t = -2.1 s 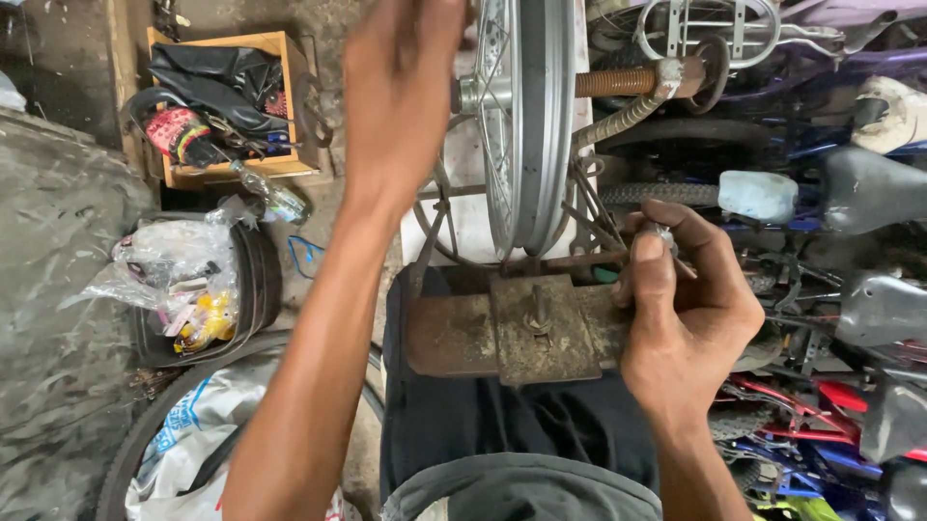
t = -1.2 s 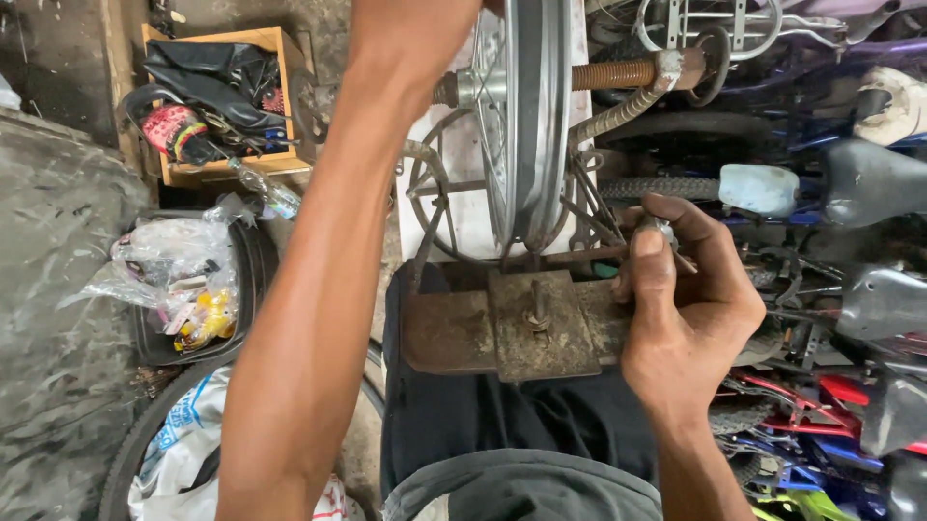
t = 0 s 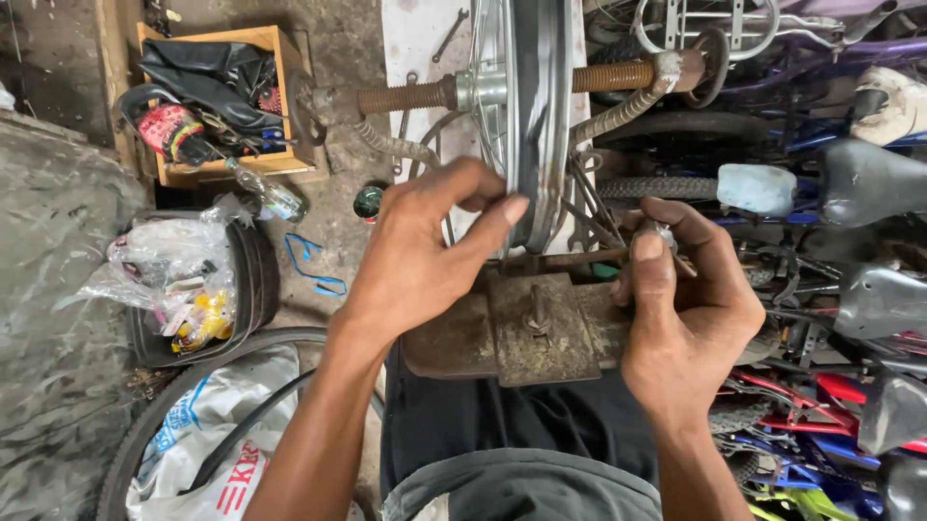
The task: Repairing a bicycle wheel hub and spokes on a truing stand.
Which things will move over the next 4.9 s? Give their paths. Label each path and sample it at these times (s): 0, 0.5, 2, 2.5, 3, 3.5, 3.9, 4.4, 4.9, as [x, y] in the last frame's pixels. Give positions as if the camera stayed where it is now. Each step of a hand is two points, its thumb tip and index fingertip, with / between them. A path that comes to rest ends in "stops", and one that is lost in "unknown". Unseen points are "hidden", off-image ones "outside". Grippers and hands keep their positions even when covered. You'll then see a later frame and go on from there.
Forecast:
round metal spoke wrench: [658, 234] [660, 234] [657, 239] [600, 197] [568, 192] [574, 184] [583, 180] [577, 185] [571, 190]
left hand: [517, 211]/[497, 208] [512, 265]/[494, 249] [516, 255]/[516, 219] [505, 269]/[520, 217] [504, 225]/[496, 189] [507, 233]/[500, 201] [503, 233]/[497, 201] [502, 233]/[500, 203] [512, 232]/[502, 201]
right hand: [647, 235]/[655, 207] [649, 235]/[655, 208] [642, 243]/[649, 210] [590, 210]/[601, 180] [565, 175]/[554, 170] [553, 211]/[564, 180] [558, 215]/[561, 169] [588, 160]/[563, 159] [561, 209]/[554, 176]

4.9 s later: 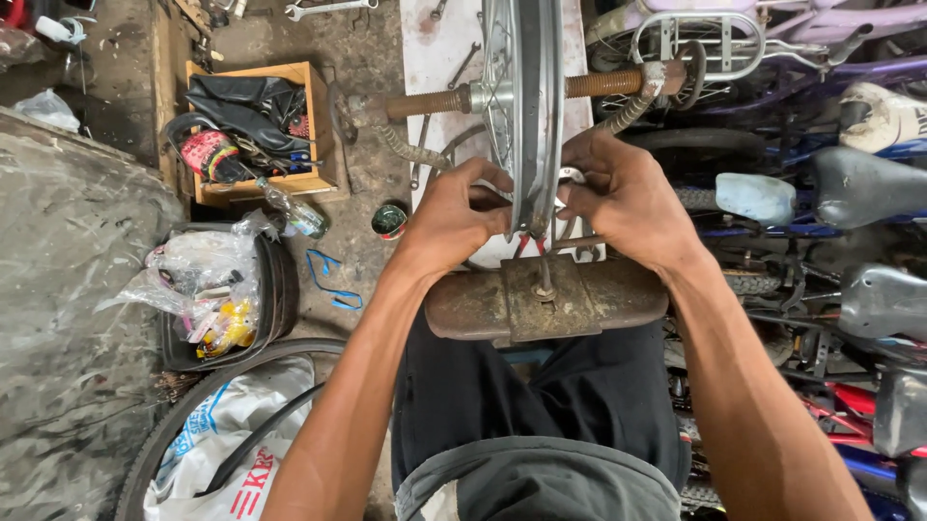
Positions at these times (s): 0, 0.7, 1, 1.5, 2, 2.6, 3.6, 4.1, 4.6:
silver spoked bicycle wheel: [521, 95] [530, 94] stops
round metal spoke wrench: [569, 179] [527, 186] [527, 188] [522, 189] [518, 191] [525, 201] [525, 206] [523, 203] [535, 186]
left hand: [518, 219]/[509, 193] [522, 223]/[510, 191] [503, 200]/[512, 183] [507, 198]/[513, 183] [502, 201]/[506, 184] [513, 215]/[517, 196] [508, 202]/[514, 198] stops
right hand: [560, 196]/[554, 169] [542, 206]/[523, 173] [549, 200]/[537, 172] [544, 191]/[540, 170] [539, 193]/[530, 172] [540, 194]/[538, 184] [538, 210]/[549, 207] [543, 190]/[561, 207] [572, 186]/[556, 185]

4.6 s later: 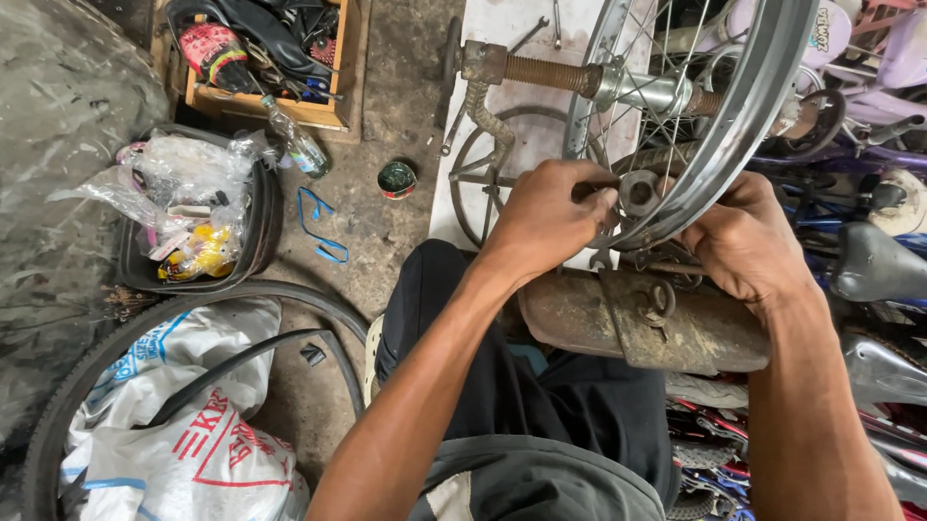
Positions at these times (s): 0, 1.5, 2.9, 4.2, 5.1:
round metal spoke wrench: [639, 192] [626, 186] [623, 200] stops
left hand: [610, 200]/[618, 191] [614, 179]/[609, 187] [619, 203]/[601, 198] [645, 208]/[587, 212] [614, 186]/[614, 196]
right hand: [679, 202]/[660, 197] [674, 201]/[663, 183] [644, 208]/[637, 198] [644, 201]/[634, 199] [638, 208]/[633, 171]

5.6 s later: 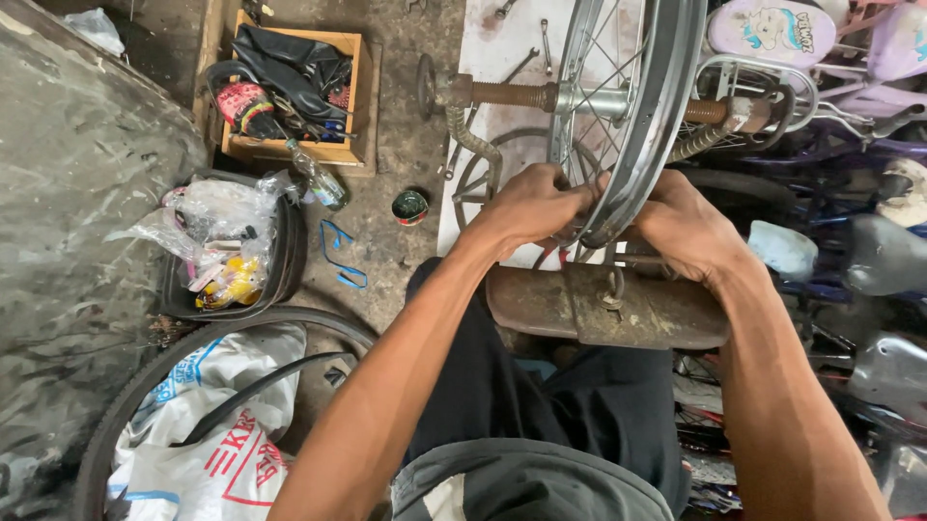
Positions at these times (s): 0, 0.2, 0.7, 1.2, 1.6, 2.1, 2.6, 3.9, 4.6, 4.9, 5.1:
left hand: [602, 191]/[574, 210] [606, 191]/[564, 195] [570, 201]/[579, 192] [594, 194]/[574, 202] [597, 195]/[563, 216] [577, 184]/[572, 199] [567, 186]/[566, 179] [583, 208]/[579, 197] [567, 230]/[572, 207] [592, 226]/[588, 206] [585, 230]/[587, 205]
right hand: [606, 191]/[598, 199] [602, 198]/[598, 206] [599, 209]/[596, 196] [599, 212]/[591, 194] [618, 199]/[606, 206] [603, 212]/[597, 181] [600, 201]/[596, 197] [609, 192]/[618, 185] [621, 186]/[613, 187] [622, 177]/[609, 183] [630, 173]/[613, 171]

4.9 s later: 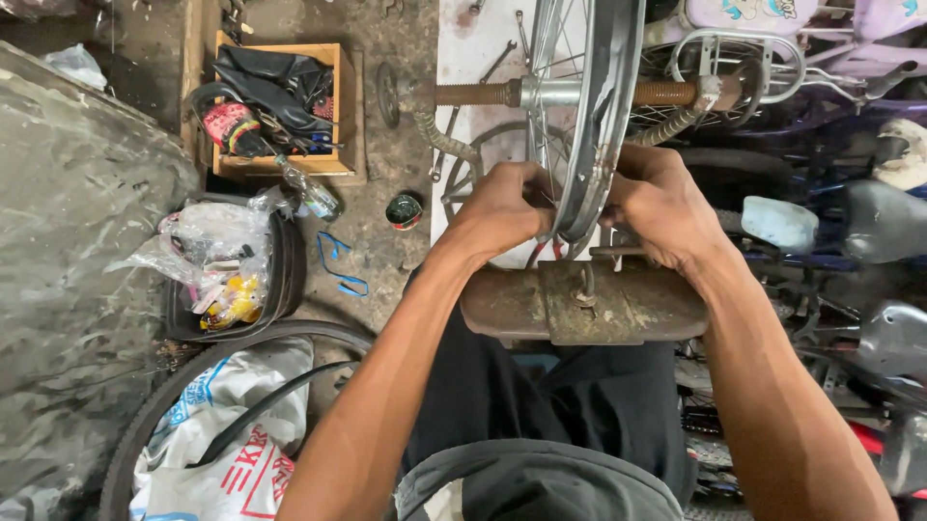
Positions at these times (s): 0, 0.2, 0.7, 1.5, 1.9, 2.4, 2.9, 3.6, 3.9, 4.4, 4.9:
round metal spoke wrench: hidden hidden hidden [599, 194] [588, 197] [575, 200] [562, 204] [553, 199] [557, 201] [556, 207] [554, 212]
left hand: [565, 223]/[561, 202] [558, 227]/[559, 201] [557, 226]/[552, 205] [552, 223]/[551, 204] [547, 175]/[548, 187] [554, 219]/[550, 196] [549, 196]/[548, 186] [543, 195]/[550, 190] [546, 200]/[547, 192] [546, 224]/[547, 204] [538, 224]/[546, 205]
right hand: [590, 170]/[580, 177] [598, 166]/[582, 165] [612, 168]/[584, 161] [604, 173]/[590, 159] [591, 196]/[573, 183] [588, 190]/[586, 188] [582, 205]/[584, 206] [572, 200]/[580, 181] [572, 198]/[581, 179] [569, 211]/[573, 182] [567, 214]/[568, 186]

